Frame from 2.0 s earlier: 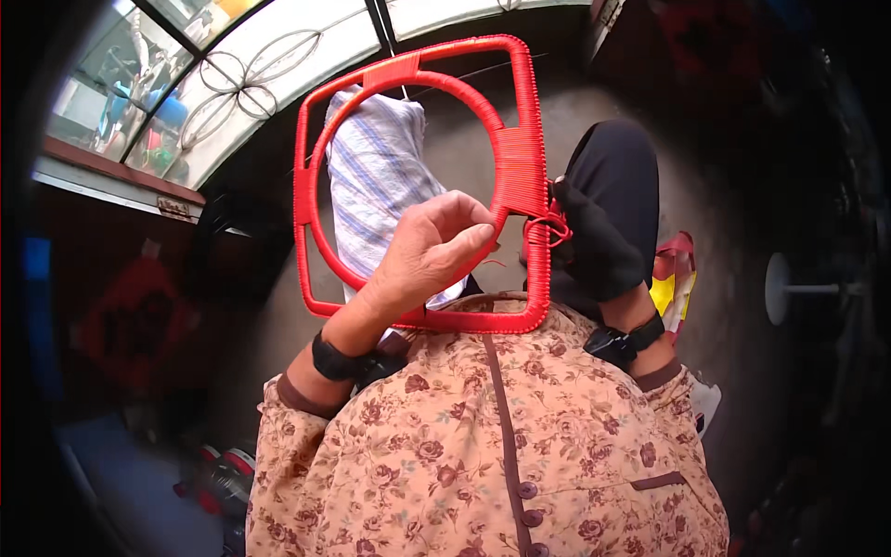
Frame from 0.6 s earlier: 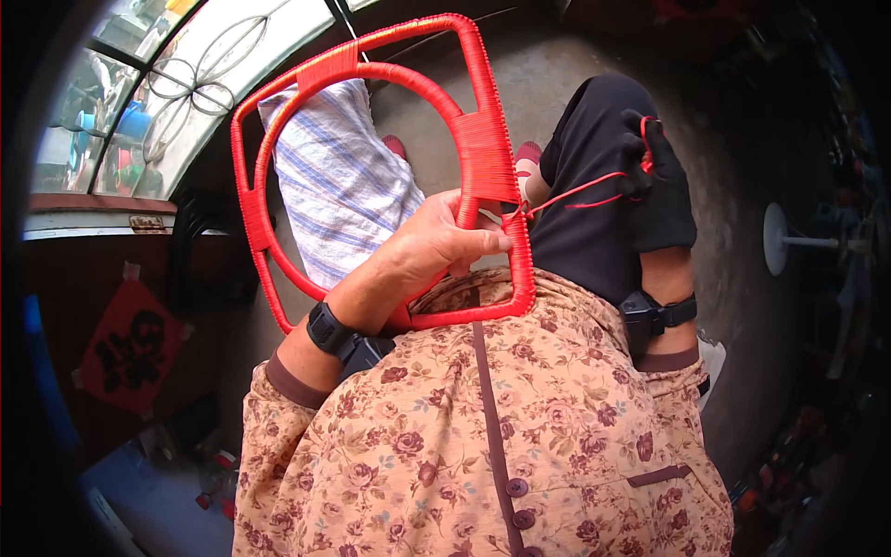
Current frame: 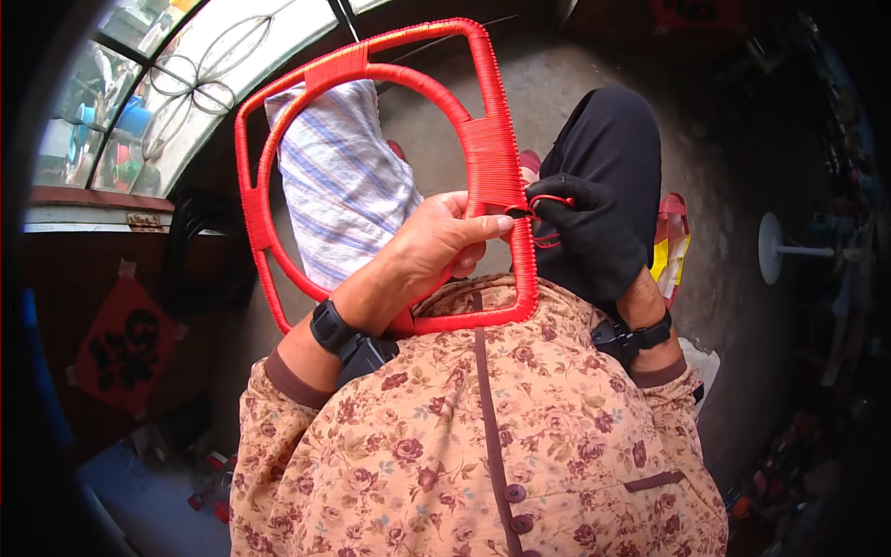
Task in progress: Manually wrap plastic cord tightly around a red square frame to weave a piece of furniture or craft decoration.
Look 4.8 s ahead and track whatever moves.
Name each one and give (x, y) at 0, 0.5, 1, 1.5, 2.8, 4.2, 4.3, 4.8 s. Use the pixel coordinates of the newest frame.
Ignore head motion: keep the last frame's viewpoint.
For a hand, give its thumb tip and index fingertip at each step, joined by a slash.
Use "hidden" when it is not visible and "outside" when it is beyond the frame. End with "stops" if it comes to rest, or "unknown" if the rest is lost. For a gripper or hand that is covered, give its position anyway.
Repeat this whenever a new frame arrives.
red plastic cord: (548, 203) (544, 214) (548, 195) (568, 185) (528, 188) (631, 204) (652, 217) (578, 193)
left hand: (513, 219)/(508, 218) (517, 217)/(510, 217) (519, 213)/(510, 210) (520, 213)/(513, 206) (499, 241)/(500, 223) (493, 193)/(496, 198) stops
right hand: (537, 208)/(528, 194) (536, 217)/(522, 195) (531, 196)/(526, 177) (564, 192)/(560, 204) (489, 253)/(486, 162) (726, 188)/(714, 166) (713, 196)/(701, 166) (570, 186)/(551, 174)

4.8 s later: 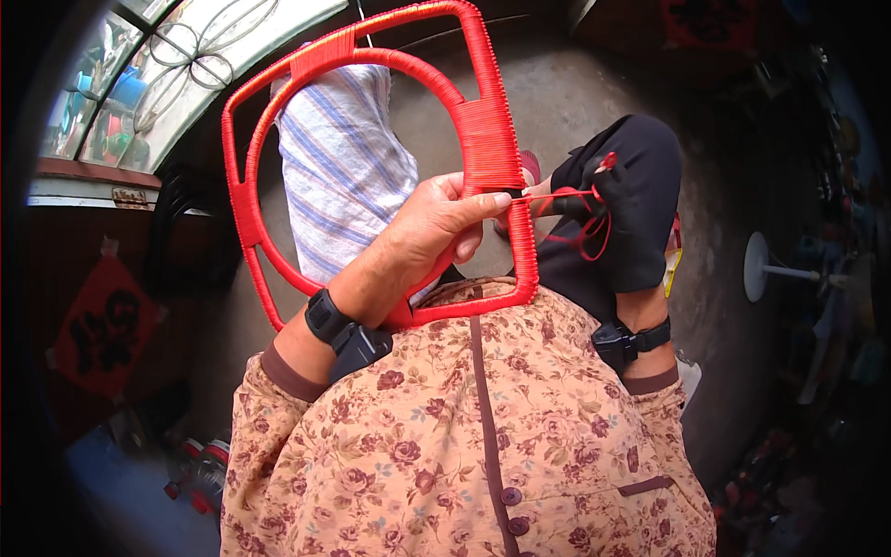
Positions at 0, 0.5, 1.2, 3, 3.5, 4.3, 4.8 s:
red plastic cord: (590, 203) (579, 192) (542, 171) (596, 214) (541, 217) (507, 188) (507, 189)
left hand: (512, 195)/(508, 203) (510, 198)/(507, 209) (488, 183)/(494, 199) (509, 205)/(504, 200) (511, 204)/(505, 200) (493, 228)/(492, 217) (483, 202)/(487, 201)
right hand: (583, 196)/(565, 182) (598, 155)/(589, 149) (565, 187)/(555, 158) (634, 217)/(626, 190) (536, 210)/(534, 210) (491, 228)/(486, 193) (515, 171)/(496, 179)

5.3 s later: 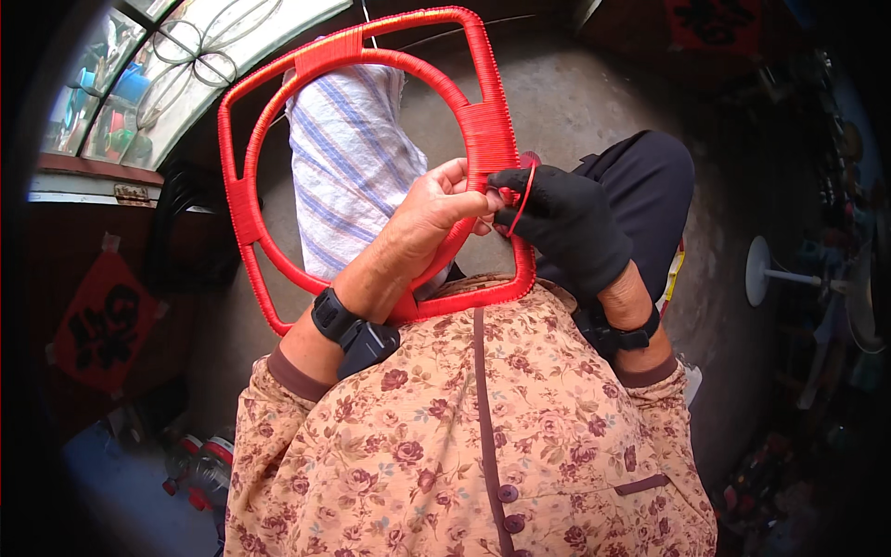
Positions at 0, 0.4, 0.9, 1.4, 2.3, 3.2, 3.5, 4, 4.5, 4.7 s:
red plastic cord: (518, 196) (625, 170) (542, 216) (547, 180) (536, 237) (558, 178) (561, 189) (506, 181) (513, 169) (513, 181)
left hand: (498, 196)/(501, 181) (496, 203)/(499, 190) (511, 194)/(512, 188) (514, 200)/(511, 196) (511, 206)/(507, 217) (518, 206)/(510, 212) (505, 199)/(506, 199) (491, 174)/(498, 191) (507, 221)/(506, 213) (503, 203)/(500, 189)
right hand: (508, 206)/(505, 182) (675, 151)/(672, 145) (549, 188)/(525, 187) (589, 140)/(579, 163) (530, 207)/(525, 219) (575, 183)/(571, 180) (577, 178)/(572, 175) (509, 203)/(499, 146) (511, 210)/(503, 199) (531, 188)/(534, 162)

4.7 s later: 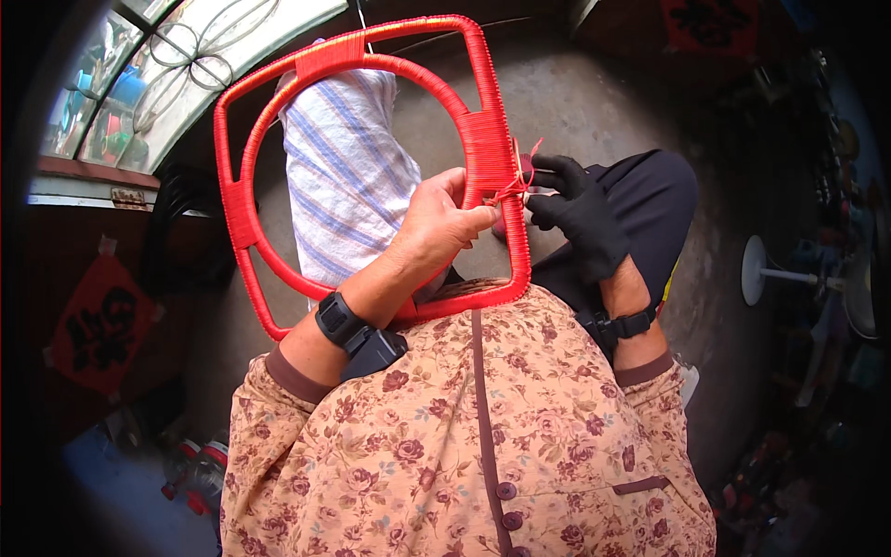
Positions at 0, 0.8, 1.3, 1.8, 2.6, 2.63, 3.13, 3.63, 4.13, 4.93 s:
red plastic cord: (512, 185) (508, 196) (511, 197) (520, 188) (637, 213) (651, 218) (549, 215) (543, 215) (543, 220) (500, 206)
left hand: (502, 208)/(499, 193) (508, 212)/(505, 203) (505, 207)/(513, 184) (510, 212)/(518, 193) (515, 206)/(506, 197) (514, 205)/(506, 198) (515, 204)/(506, 203) (519, 205)/(508, 200) (516, 202)/(508, 201) (499, 232)/(500, 219)
right hand: (530, 192)/(533, 166) (525, 197)/(520, 191) (513, 200)/(506, 163) (590, 169)/(581, 164) (721, 194)/(719, 207) (722, 197)/(719, 203) (533, 205)/(531, 215) (545, 214)/(538, 220) (546, 206)/(553, 204) (495, 242)/(480, 197)

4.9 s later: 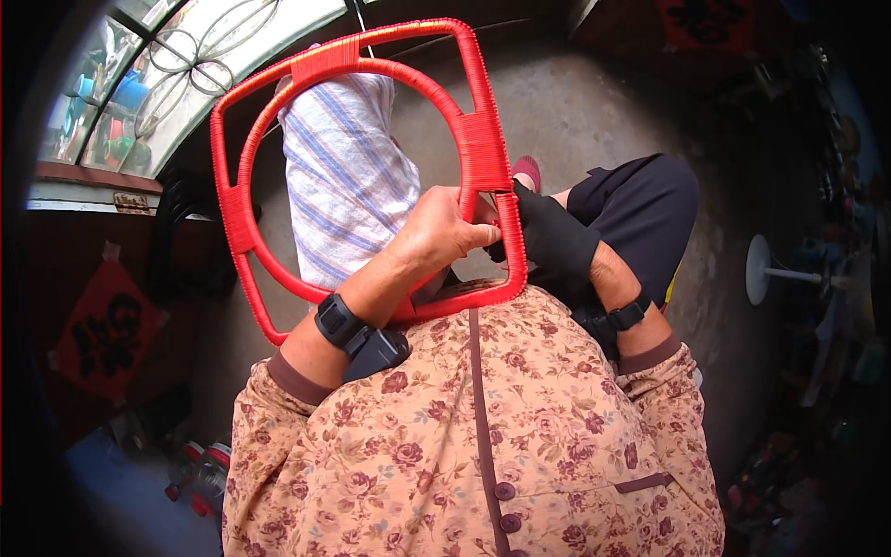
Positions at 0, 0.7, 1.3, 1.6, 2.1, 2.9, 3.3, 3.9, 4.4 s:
red plastic cord: (498, 209) (496, 213) (534, 192) (525, 212) (538, 202) (603, 203) (568, 217) (593, 232) (531, 219)
left hand: (498, 234)/(499, 221) (480, 199)/(489, 194) (500, 219)/(500, 219) (497, 205)/(503, 209) (499, 211)/(502, 214) (508, 204)/(500, 204) (521, 197)/(505, 207) (522, 193)/(515, 207) (491, 166)/(507, 195)
right hand: (494, 244)/(479, 200) (507, 209)/(506, 157) (559, 171)/(559, 160) (550, 193)/(551, 194) (565, 176)/(563, 180) (603, 174)/(601, 169) (581, 187)/(578, 181) (615, 206)/(612, 194) (514, 180)/(515, 201)

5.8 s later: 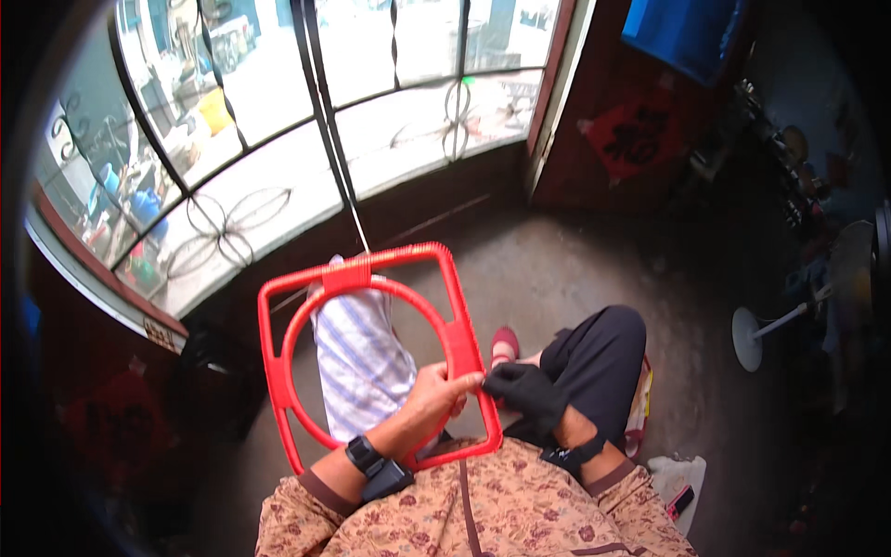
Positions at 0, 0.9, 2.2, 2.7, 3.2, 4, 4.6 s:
red cord-wrapped square frame with inner ring: (373, 359) (374, 364) (380, 361) (376, 360) (347, 359) (385, 404) (401, 410)
red plastic cord: (487, 383) hidden (496, 371) (487, 366) (379, 381) (404, 472) (435, 474)
left hand: (484, 372)/(477, 381) (486, 384)/(482, 378) (438, 357)/(451, 369) (439, 354)/(458, 368) (331, 350)/(378, 353) (377, 463)/(415, 409) (403, 462)/(435, 416)
right hand: (490, 384)/(486, 385) (485, 383)/(486, 382) (486, 382)/(482, 374) (483, 366)/(481, 363) (411, 384)/(406, 397) (404, 435)/(380, 422) (417, 442)/(406, 436)

